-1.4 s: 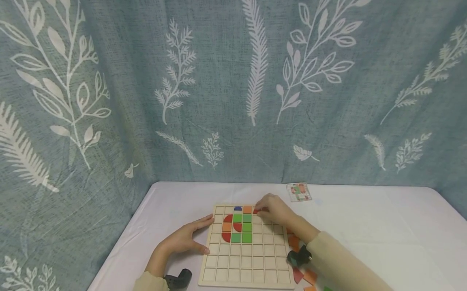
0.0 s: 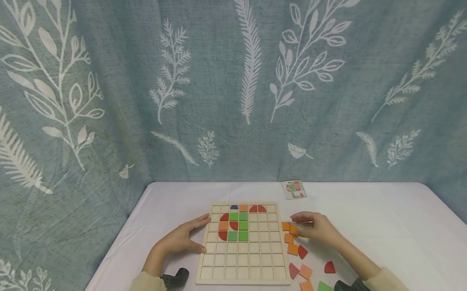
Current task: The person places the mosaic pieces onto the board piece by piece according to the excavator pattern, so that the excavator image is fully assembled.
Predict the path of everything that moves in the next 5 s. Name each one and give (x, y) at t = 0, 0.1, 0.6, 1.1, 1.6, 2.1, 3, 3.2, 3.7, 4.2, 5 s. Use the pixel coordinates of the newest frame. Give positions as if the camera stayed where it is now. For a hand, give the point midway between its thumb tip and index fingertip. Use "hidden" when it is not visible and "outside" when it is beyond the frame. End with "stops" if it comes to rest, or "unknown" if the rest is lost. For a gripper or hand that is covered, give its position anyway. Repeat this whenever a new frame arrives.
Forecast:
orange square tile: (293, 230) (294, 230) (294, 231) (298, 226) (275, 220) (256, 218) (253, 214) stops
right hand: (281, 222) (282, 225) (282, 229) (285, 224) (263, 218) (246, 216) (244, 213) (250, 211) (276, 229) (277, 235) (275, 233)

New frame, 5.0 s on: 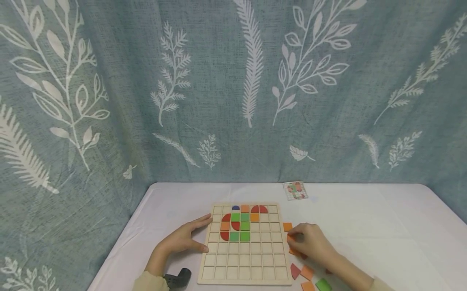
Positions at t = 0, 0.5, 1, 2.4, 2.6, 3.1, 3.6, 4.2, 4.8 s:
light orange square tile: (290, 238) (292, 238) (301, 230) (264, 217) stops
right hand: (277, 235) (278, 234) (287, 227) (253, 215) (253, 215) (252, 216) (251, 220) (272, 220) (290, 256)

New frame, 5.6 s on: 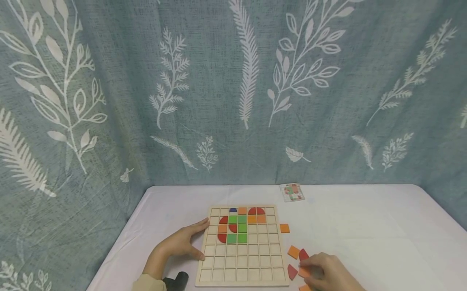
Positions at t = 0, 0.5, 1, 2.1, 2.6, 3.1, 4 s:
light orange square tile: (304, 272) (308, 266) (297, 257) (262, 230) stops
right hand: (290, 270) (292, 263) (283, 253) (250, 228) (250, 229) (262, 223) (275, 227)

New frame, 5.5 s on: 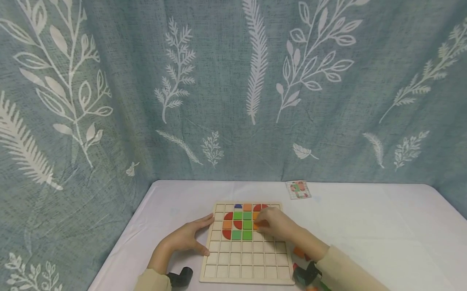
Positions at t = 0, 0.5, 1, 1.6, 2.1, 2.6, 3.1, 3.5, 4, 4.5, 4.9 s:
red quarter-circle tile: (295, 268) (295, 268) (295, 268) (298, 272) (299, 274) (302, 273) (280, 242) (258, 235) stops
right hand: (246, 225) (247, 224) (268, 239) (286, 274) (286, 273) (288, 273) (265, 242) (243, 235) (244, 236) (245, 234) (256, 232)

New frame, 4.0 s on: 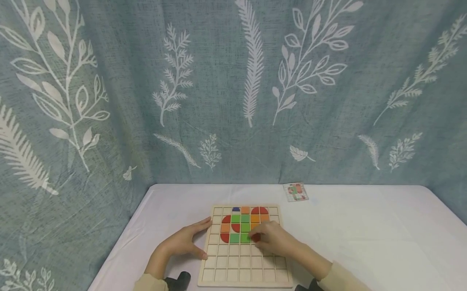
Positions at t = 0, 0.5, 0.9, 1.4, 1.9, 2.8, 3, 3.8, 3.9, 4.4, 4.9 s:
red quarter-circle tile: (332, 270) (332, 270) (332, 270) (332, 270) (332, 270) (333, 270) (332, 269) (329, 269) (329, 269) (329, 263) (291, 243)
right hand: (242, 238) (243, 236) (253, 234) (289, 243) (315, 264) (311, 267) (312, 266) (316, 266) (315, 266) (311, 262) (276, 241)

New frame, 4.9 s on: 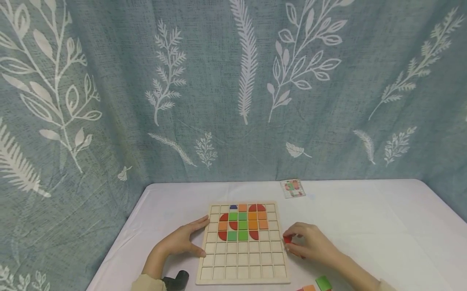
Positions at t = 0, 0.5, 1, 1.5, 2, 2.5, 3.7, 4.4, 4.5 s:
red quarter-circle tile: (287, 239) (265, 234) stops
right hand: (273, 238) (252, 232) (251, 233) (252, 234) (252, 233) (245, 232) (292, 252) (299, 252) (296, 248)

